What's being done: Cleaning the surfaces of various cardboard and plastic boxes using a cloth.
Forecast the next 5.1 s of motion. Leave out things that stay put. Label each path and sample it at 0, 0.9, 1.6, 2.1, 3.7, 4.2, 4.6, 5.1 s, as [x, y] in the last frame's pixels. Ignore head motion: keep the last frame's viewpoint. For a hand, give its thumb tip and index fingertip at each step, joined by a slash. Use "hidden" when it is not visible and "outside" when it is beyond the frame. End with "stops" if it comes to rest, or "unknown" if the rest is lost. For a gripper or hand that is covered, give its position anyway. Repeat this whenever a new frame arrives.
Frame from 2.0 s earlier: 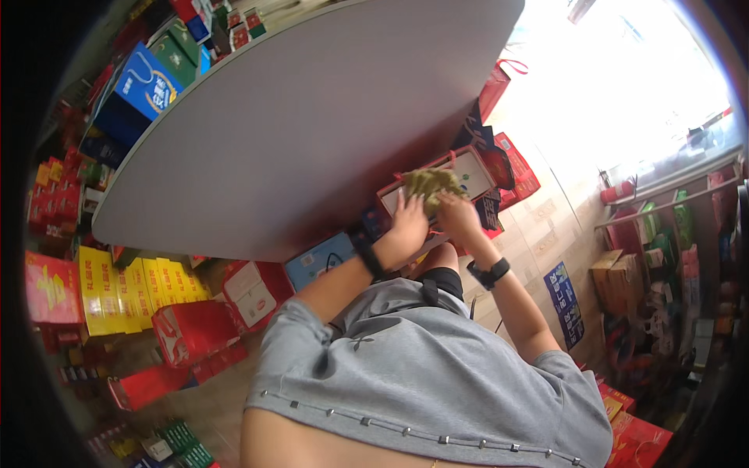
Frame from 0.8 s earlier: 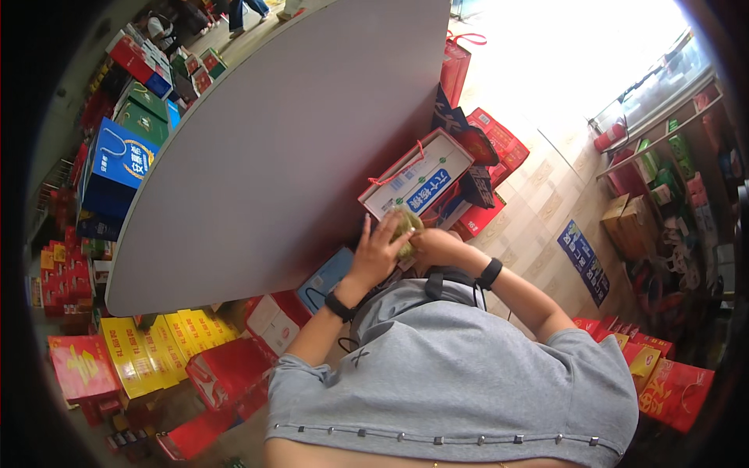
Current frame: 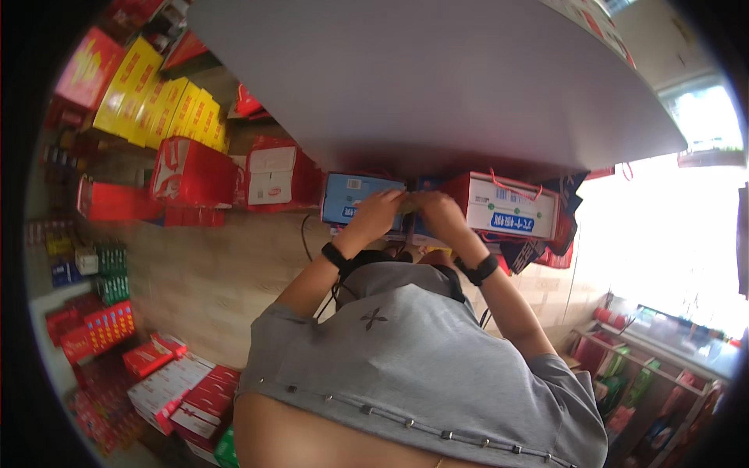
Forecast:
olive green cloth: [407, 205] [387, 222] [356, 288] [234, 321] [97, 204] [104, 193] [99, 186] [105, 203]
left hand: [392, 207]/[406, 192] [390, 245]/[391, 231] [347, 309]/[345, 301] [232, 335]/[228, 326] [102, 216]/[94, 205] [108, 203]/[104, 193] [102, 200]/[101, 192] [111, 214]/[105, 202]
right hand: [423, 211]/[411, 199] [406, 229]/[405, 228] [361, 272]/[355, 276] [240, 325]/[233, 318] [109, 204]/[100, 199] [110, 189]/[104, 188] [102, 185]/[97, 187] [112, 201]/[105, 199]

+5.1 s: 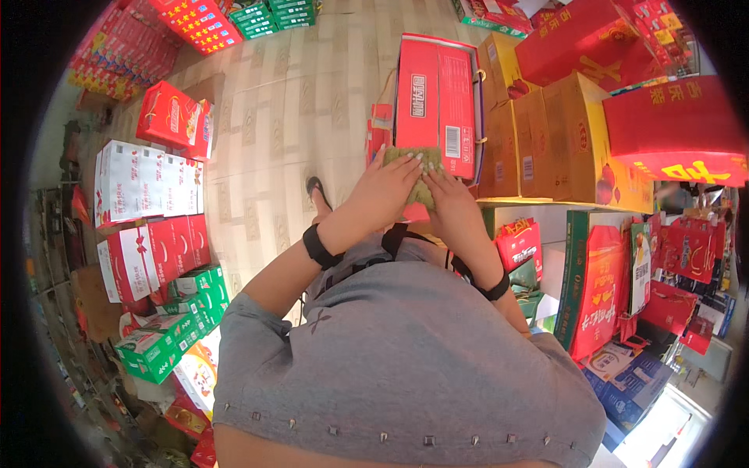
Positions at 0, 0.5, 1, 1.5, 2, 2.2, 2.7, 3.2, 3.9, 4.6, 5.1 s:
olive green cloth: [417, 170] [419, 141] [413, 161] [411, 162] [405, 169] [406, 171] [410, 168] [443, 185] [337, 194] [258, 119] [290, 27]
left hand: [397, 195]/[420, 167] [395, 150]/[422, 128] [399, 181]/[418, 154] [397, 197]/[409, 162] [396, 208]/[413, 177] [395, 217]/[413, 180] [399, 222]/[411, 189] [421, 222]/[440, 197] [331, 199]/[342, 179] [250, 118]/[254, 118] [281, 28]/[283, 31]
right hand: [426, 210]/[427, 175] [423, 164]/[424, 133] [428, 186]/[423, 165] [424, 195]/[407, 167] [414, 182]/[399, 173] [421, 183]/[399, 180] [428, 197]/[403, 188] [453, 218]/[437, 205] [353, 197]/[348, 191] [274, 119]/[281, 118] [309, 27]/[313, 30]

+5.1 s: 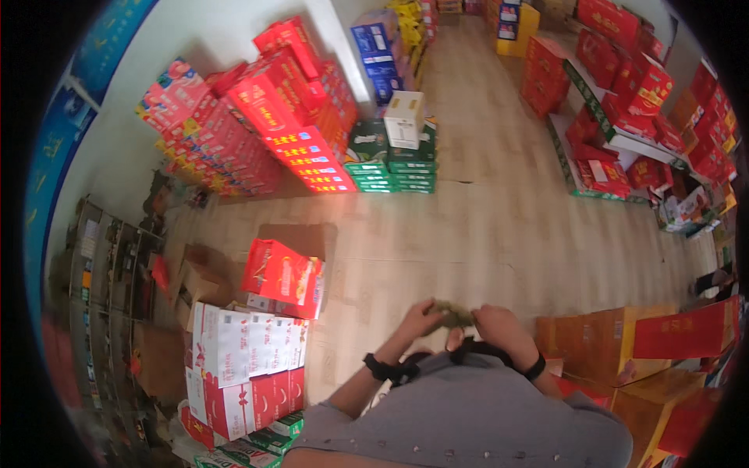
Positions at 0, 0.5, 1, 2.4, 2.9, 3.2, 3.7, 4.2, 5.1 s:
olive green cloth: [452, 315] [480, 221] [481, 117] [468, 23] [461, 6] [465, 5] [484, 5] outside outside
left hand: [443, 315]/[442, 311] [472, 205]/[473, 203] [490, 119]/[489, 121] [465, 23]/[461, 27] [456, 6]/[453, 8] [462, 4]/[459, 6] [481, 2]/[481, 3] outside outside
right hand: [475, 328]/[476, 326] [501, 227]/[497, 226] [492, 122]/[492, 122] [470, 19]/[471, 21] [464, 4]/[461, 6] [468, 4]/[467, 5] [483, 6]/[485, 7] outside outside

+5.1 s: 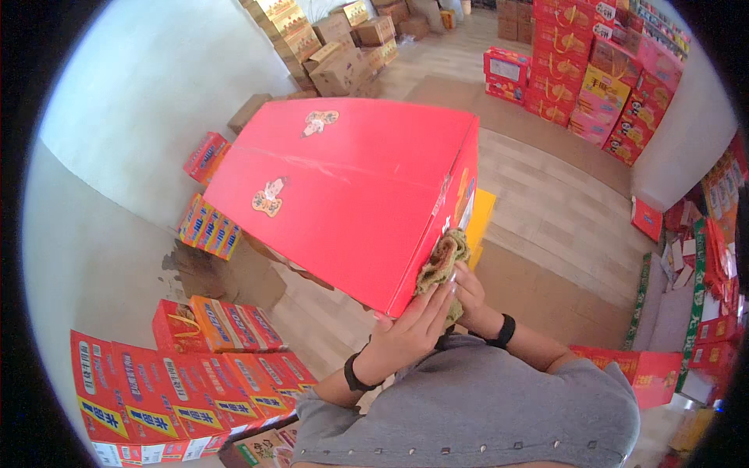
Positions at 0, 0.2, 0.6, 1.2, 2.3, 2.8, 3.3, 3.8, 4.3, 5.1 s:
olive green cloth: [444, 267] [451, 274] [420, 295] [422, 314] [458, 193] [468, 257] [451, 295] [490, 319] [539, 349] [278, 211]
left hand: [439, 314]/[444, 287] [440, 317]/[444, 295] [421, 345]/[425, 327] [430, 346]/[420, 331] [398, 282]/[373, 271] [410, 286]/[388, 275] [353, 295]/[330, 238] [222, 221]/[220, 199] [227, 206]/[233, 183] [229, 202]/[233, 182]
right hand: [435, 300]/[441, 277] [436, 309]/[442, 277] [428, 326]/[420, 300] [439, 326]/[422, 319] [456, 237]/[460, 196] [458, 284]/[462, 270] [440, 306]/[441, 288] [474, 303]/[490, 285] [508, 361]/[539, 353] [254, 228]/[249, 197]

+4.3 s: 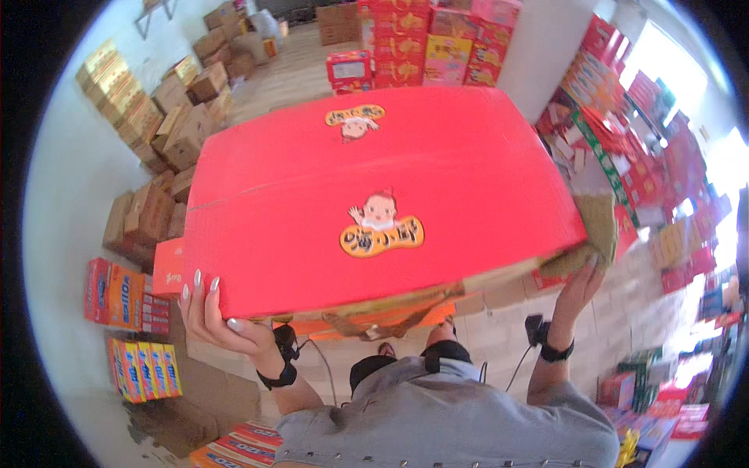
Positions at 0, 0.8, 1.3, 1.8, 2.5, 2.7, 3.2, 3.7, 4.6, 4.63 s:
olive green cloth: [588, 236] [353, 267] [509, 213] [517, 211] [525, 213] [519, 214] [522, 213] [526, 212] stops
left hand: [232, 319]/[212, 282] [229, 312]/[211, 281] [305, 440]/[307, 420] outside outside outside outside outside [550, 463]/outside [554, 461]/outside
right hand: [579, 257]/[585, 241] [312, 317]/[301, 271] [466, 261]/[475, 217] [472, 249]/[482, 210] [477, 252]/[491, 213] [476, 254]/[488, 214] [480, 252]/[492, 212] [484, 250]/[497, 211] [506, 250]/[513, 210] [506, 251]/[513, 210]

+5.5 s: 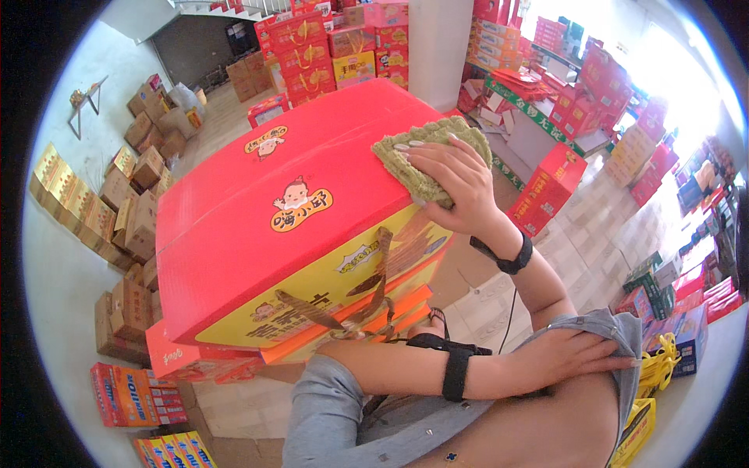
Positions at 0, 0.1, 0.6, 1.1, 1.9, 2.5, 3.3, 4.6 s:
olive green cloth: [432, 158] [432, 156] [432, 158] [440, 157] [453, 154] [438, 166] [259, 272] [260, 279]
left hand: [581, 366]/[631, 357] [585, 367]/[635, 353] [582, 356]/[631, 350] [645, 364]/[654, 350] [588, 407]/[602, 394] [357, 330]/[370, 299] [248, 324]/[201, 284] [242, 307]/[204, 281]
right hand: [426, 195]/[411, 157] [426, 195]/[411, 156] [423, 198]/[411, 157] [434, 195]/[424, 153] [442, 191]/[437, 153] [418, 191]/[418, 168] [261, 336]/[226, 298] [632, 338]/[625, 336]

